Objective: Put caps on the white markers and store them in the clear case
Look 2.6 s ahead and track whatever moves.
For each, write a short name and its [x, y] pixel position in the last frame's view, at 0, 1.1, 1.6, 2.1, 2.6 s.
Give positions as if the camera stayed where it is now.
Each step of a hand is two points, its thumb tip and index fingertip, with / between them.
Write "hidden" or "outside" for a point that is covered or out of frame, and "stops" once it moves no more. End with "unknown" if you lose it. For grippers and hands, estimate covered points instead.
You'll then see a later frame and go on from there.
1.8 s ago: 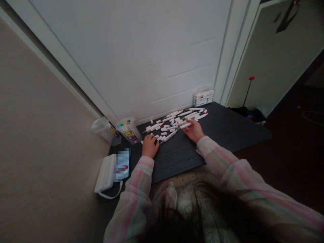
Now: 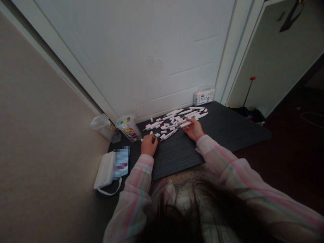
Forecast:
left hand: [156, 138]/[156, 136] [156, 139]/[156, 137] [157, 139]/[156, 138] [157, 139]/[156, 137] [166, 135]/[164, 134]

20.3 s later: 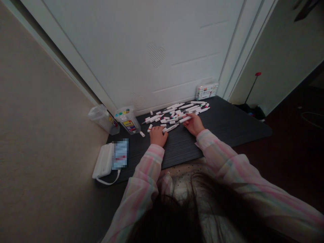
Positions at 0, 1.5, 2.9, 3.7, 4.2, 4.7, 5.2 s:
left hand: [165, 132]/[165, 129] [165, 132]/[165, 129] [165, 132]/[165, 129] [157, 130]/[157, 126] [153, 132]/[154, 129] [158, 131]/[157, 130] [156, 132]/[156, 131]

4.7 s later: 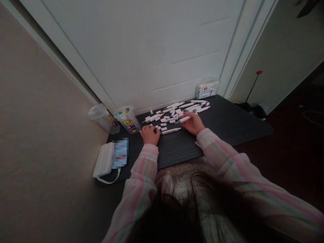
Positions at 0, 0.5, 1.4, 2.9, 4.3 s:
left hand: [158, 130]/[157, 129] [156, 131]/[156, 130] [155, 129]/[156, 126] [157, 129]/[157, 126] [145, 136]/[144, 133]

